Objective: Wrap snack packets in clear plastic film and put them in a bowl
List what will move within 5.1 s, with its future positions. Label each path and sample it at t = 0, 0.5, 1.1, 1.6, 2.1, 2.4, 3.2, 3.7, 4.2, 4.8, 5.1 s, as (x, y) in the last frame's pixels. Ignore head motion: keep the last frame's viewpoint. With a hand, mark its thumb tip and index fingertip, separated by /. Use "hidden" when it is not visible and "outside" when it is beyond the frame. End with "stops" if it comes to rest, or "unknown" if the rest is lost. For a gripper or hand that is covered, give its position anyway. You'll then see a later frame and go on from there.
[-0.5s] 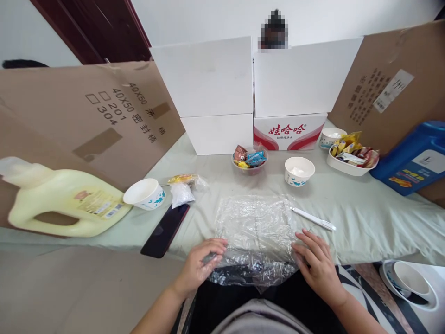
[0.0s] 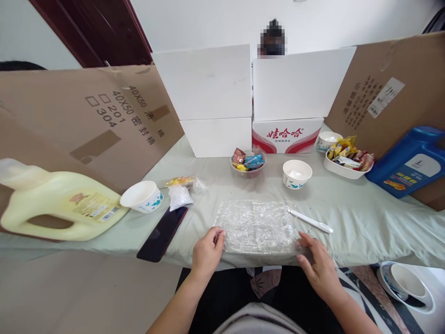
clear plastic film: (256, 227) (255, 221) (257, 213) (261, 211) (259, 215) (260, 218) (262, 223) (261, 221) (257, 220) (272, 236) (265, 228)
left hand: (223, 233)/(223, 235) (220, 221)/(222, 224) (225, 203)/(225, 202) (250, 212)/(252, 203) (260, 224)/(260, 204) (234, 222)/(232, 205) (220, 221)/(224, 221) (225, 211)/(227, 207) (252, 228)/(246, 208) (272, 262)/(275, 245) (270, 274)/(278, 254)
right hand: (298, 253)/(299, 233) (292, 226)/(290, 226) (287, 209)/(287, 203) (288, 209)/(288, 203) (262, 219)/(263, 203) (285, 230)/(288, 207) (302, 230)/(299, 229) (295, 215)/(298, 216) (260, 237)/(262, 214) (312, 265)/(302, 256) (301, 248)/(297, 248)

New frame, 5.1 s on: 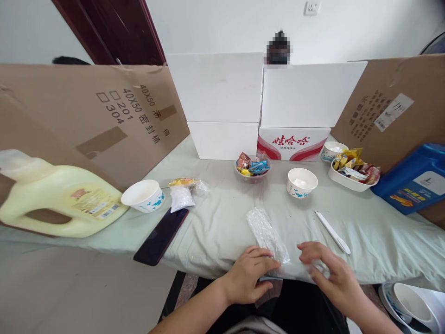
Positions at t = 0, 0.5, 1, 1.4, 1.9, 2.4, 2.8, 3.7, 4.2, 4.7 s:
clear plastic film: (268, 238) (255, 228) (250, 226) (251, 227) (260, 229) (265, 245) (259, 233) (259, 229) (274, 204) hidden
left hand: (272, 287)/(281, 266) (273, 289)/(276, 249) (273, 285)/(277, 256) (254, 241)/(257, 237) (250, 234)/(253, 232) (255, 242)/(259, 233) (252, 244)/(263, 231) (253, 237)/(254, 225) (247, 233)/(250, 222) (249, 235)/(253, 230)
right hand: (307, 262)/(302, 261) (258, 217)/(256, 212) (253, 214)/(251, 214) (249, 214)/(250, 217) (273, 220)/(273, 212) (280, 272)/(269, 263) (267, 237)/(260, 239) (267, 215)/(268, 216) (282, 206)/(276, 207) unknown

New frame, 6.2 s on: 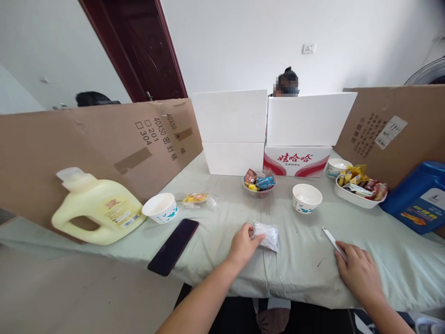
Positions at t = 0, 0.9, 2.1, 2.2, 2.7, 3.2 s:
white snack packet: (266, 237) (270, 233) (267, 250) (267, 250) (266, 250) (263, 254)
clear plastic film: (266, 235) (270, 230) (268, 248) (268, 248) (272, 250) (255, 254)
white utility knife: (335, 245) (331, 253) (334, 257) stops
left hand: (260, 234)/(253, 231) (261, 239)/(263, 231) (222, 230)/(219, 227) (226, 236)/(226, 232) (243, 241)/(248, 241) (249, 254)/(249, 253)
right hand: (337, 251)/(336, 243) (307, 249)/(310, 237) (301, 237)/(299, 230) (293, 248)/(288, 240) (280, 242)/(280, 237) (274, 245)/(268, 231)

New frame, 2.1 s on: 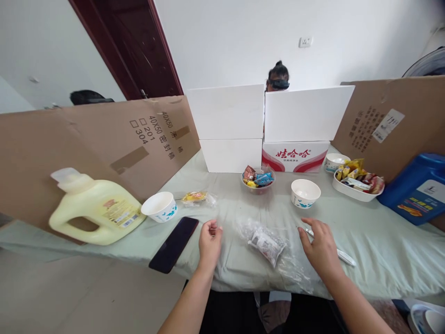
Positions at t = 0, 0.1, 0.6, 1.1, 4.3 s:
white snack packet: (266, 244) (266, 244) (267, 244) (263, 249) (258, 169)
clear plastic film: (270, 247) (270, 247) (272, 244) (255, 249) (267, 261)
left hand: (222, 226)/(219, 224) (226, 232)/(226, 229) (244, 236)/(248, 237) (250, 248)/(250, 248) unknown
right hand: (300, 231)/(298, 224) (293, 241)/(288, 234) (279, 236)/(280, 231) (274, 239)/(268, 226) (284, 241)/(279, 233)

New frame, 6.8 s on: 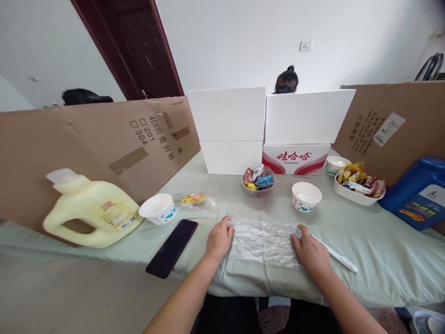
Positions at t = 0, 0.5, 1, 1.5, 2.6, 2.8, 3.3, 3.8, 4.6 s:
clear plastic film: (263, 242) (262, 242) (262, 245) (268, 250) (265, 243) (265, 247) (290, 273) (283, 252) (282, 257)
left hand: (230, 226)/(230, 219) (261, 240)/(263, 225) (229, 244)/(230, 226) (226, 263)/(232, 266) (258, 255)/(254, 233) (247, 252)/(242, 235) (275, 282)/(287, 269) (276, 296)/(292, 274) (273, 242)/(274, 246)
right hand: (296, 235)/(299, 228) (264, 251)/(267, 228) (293, 271)/(290, 243) (311, 281)/(303, 279) (274, 267)/(273, 238) (295, 283)/(292, 252) (326, 324)/(313, 326) (278, 231)/(277, 232) (278, 230)/(275, 228)

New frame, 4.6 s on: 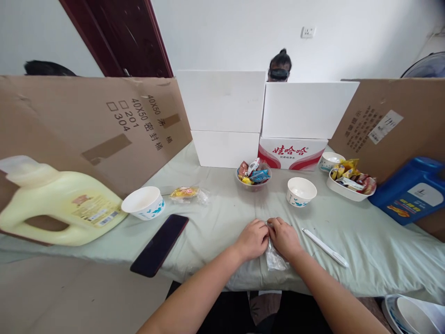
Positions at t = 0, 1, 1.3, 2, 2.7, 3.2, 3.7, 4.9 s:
clear plastic film: (275, 252) (275, 251) (278, 250) (272, 241) (275, 241) hidden hidden hidden
white utility knife: (326, 248) (326, 248) (326, 248) (326, 248) (326, 248) (326, 248) (326, 248) (290, 233)
film-wrapped yellow snack packet: (185, 193) (185, 193) (185, 193) (185, 193) (185, 193) (185, 193) (185, 193) (258, 239)
left hand: (267, 238)/(268, 241) (270, 245)/(279, 243) (272, 251)/(281, 238) (268, 239)/(273, 233) (267, 233)/(274, 228) unknown
right hand: (272, 225)/(269, 223) (281, 275)/(271, 265) (280, 271)/(273, 269) (273, 228)/(276, 233) (270, 258)/(270, 230) (288, 234)/(281, 233) (287, 185)/(289, 182) (294, 234)/(285, 230)

